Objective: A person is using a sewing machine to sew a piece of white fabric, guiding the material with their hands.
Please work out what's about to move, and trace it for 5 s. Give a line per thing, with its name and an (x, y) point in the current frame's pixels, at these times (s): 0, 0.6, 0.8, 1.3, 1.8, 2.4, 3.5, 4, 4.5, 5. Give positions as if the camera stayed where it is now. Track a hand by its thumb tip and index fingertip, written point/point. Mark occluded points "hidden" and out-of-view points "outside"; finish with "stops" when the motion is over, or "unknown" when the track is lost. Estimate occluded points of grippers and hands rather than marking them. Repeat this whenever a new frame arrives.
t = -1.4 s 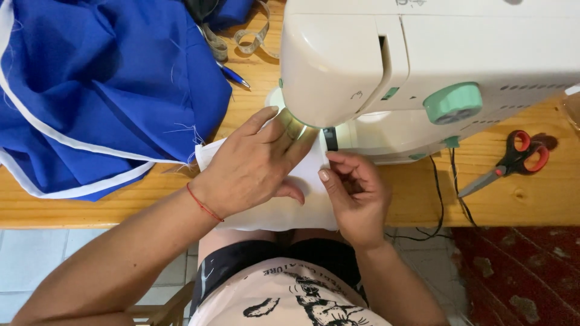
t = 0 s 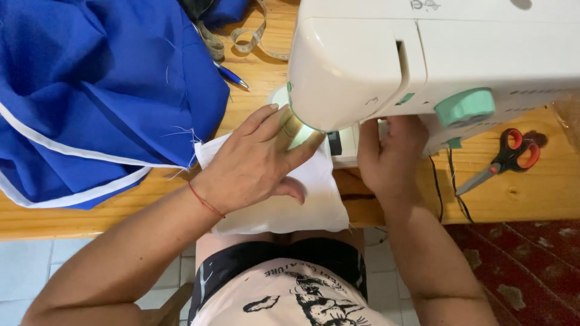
left hand: (305, 206)/(323, 133) (309, 215)/(321, 148) (305, 214)/(325, 150) (302, 212)/(311, 135) (292, 193)/(287, 134) (287, 195)/(319, 134) (292, 195)/(318, 137) (290, 196)/(318, 138) stops
right hand: (376, 113)/(369, 116) (344, 146)/(334, 142) (341, 144)/(330, 144) (340, 152)/(324, 154) (332, 152)/(322, 159) (329, 162)/(324, 164) (331, 156)/(322, 162) stops

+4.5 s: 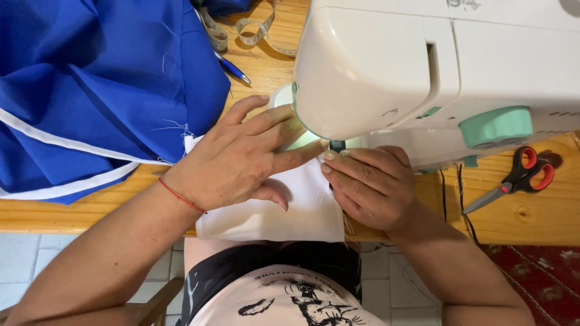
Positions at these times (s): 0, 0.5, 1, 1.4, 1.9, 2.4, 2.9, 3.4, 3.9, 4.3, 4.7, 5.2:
left hand: (281, 208)/(321, 144) (284, 207)/(324, 142) (290, 206)/(312, 138) (296, 203)/(295, 125) (305, 208)/(290, 137) (314, 214)/(297, 134) (319, 209)/(302, 126) (305, 224)/(316, 144) (309, 227)/(328, 156) (307, 226)/(327, 159) (307, 226)/(326, 167) (298, 206)/(311, 131)
right hand: (331, 168)/(324, 170) (335, 166)/(326, 171) (335, 182)/(326, 172) (337, 188)/(328, 175) (338, 187)/(327, 173) (337, 183)/(329, 172) (330, 187)/(329, 166) (334, 198)/(329, 178) (346, 189)/(342, 183) (363, 172)/(359, 170) (368, 174)/(353, 176) (345, 192)/(339, 190)

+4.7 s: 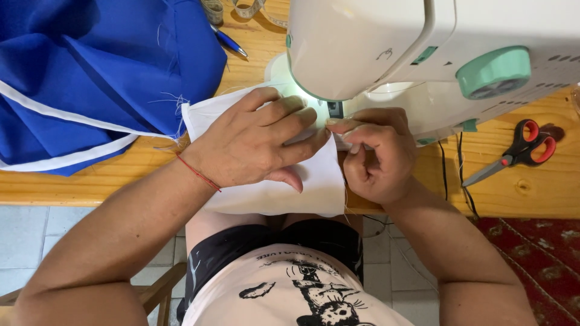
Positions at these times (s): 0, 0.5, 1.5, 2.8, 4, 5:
left hand: (306, 195)/(325, 134) (297, 173)/(310, 97) (298, 190)/(323, 119) (294, 187)/(309, 110) (286, 165)/(305, 83) (282, 191)/(317, 122)
right hand: (367, 139)/(351, 139) (344, 158)/(338, 156) (327, 142)/(345, 132) (335, 138)/(325, 111) (327, 136)/(324, 110) (323, 156)/(340, 133)

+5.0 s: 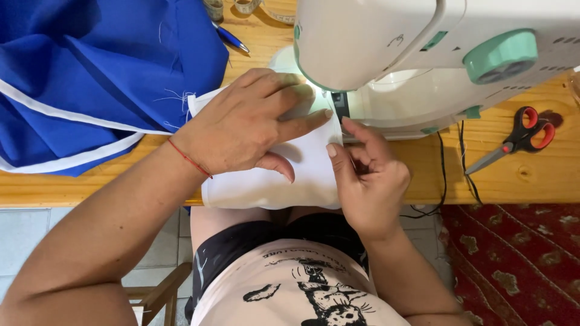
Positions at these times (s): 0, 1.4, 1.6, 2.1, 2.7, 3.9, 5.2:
white fabric piece: (270, 148) (266, 141) (266, 140) (266, 136) (264, 135) (271, 143) (271, 142)
left hand: (290, 183)/(325, 114) (297, 163)/(309, 88) (298, 163)/(306, 87) (301, 157)/(295, 83) (299, 154)/(294, 77) (307, 202)/(323, 122) (309, 208)/(328, 132)
right hand: (331, 147)/(347, 124) (329, 150)/(333, 122) (328, 148)/(332, 121) (330, 140)/(333, 114) (328, 137)/(331, 108) (347, 152)/(347, 183) (332, 163)/(339, 132)

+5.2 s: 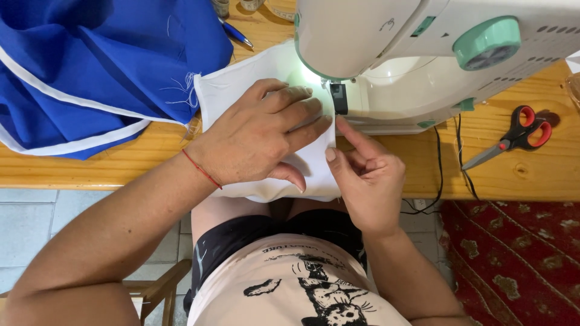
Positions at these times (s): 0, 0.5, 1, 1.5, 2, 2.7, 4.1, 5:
white fabric piece: (270, 129) (269, 127) (266, 126) (265, 121) (266, 118) (266, 115) (266, 120) (264, 124)
left hand: (305, 194)/(325, 120) (306, 191)/(327, 120) (310, 143)/(324, 82) (288, 162)/(327, 94) (285, 154)/(323, 90) (276, 153)/(325, 88) (297, 182)/(318, 105) (291, 182)/(320, 120)
right hand: (328, 149)/(336, 120) (326, 153)/(332, 114) (329, 157)/(327, 115) (328, 160)/(328, 116) (332, 154)/(329, 111) (333, 147)/(329, 107) (323, 144)/(340, 120) (318, 145)/(329, 112)

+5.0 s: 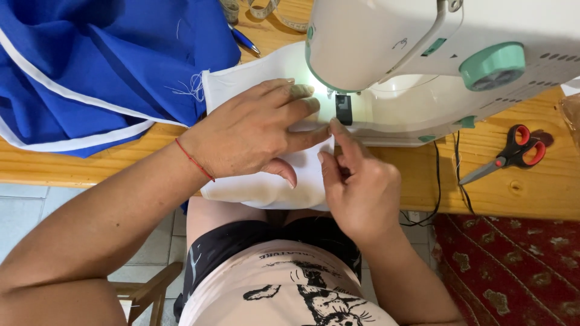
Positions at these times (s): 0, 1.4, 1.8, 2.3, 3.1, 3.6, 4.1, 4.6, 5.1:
white fabric piece: (270, 130) (270, 124) (270, 122) (269, 119) (272, 122) (276, 129) stops
left hand: (294, 190)/(326, 129) (279, 163)/(331, 100) (277, 163)/(332, 102) (274, 158)/(330, 103) (283, 178)/(331, 99) (290, 197)/(331, 125) (293, 195)/(325, 129) (291, 197)/(327, 133) (294, 197)/(337, 133)
right hand: (323, 154)/(335, 122) (325, 159)/(333, 122) (325, 158)/(333, 121) (324, 154)/(331, 117) (323, 154)/(340, 121) (357, 150)/(340, 148) (332, 162)/(334, 150) (334, 161)/(339, 138) (334, 161)/(342, 128)

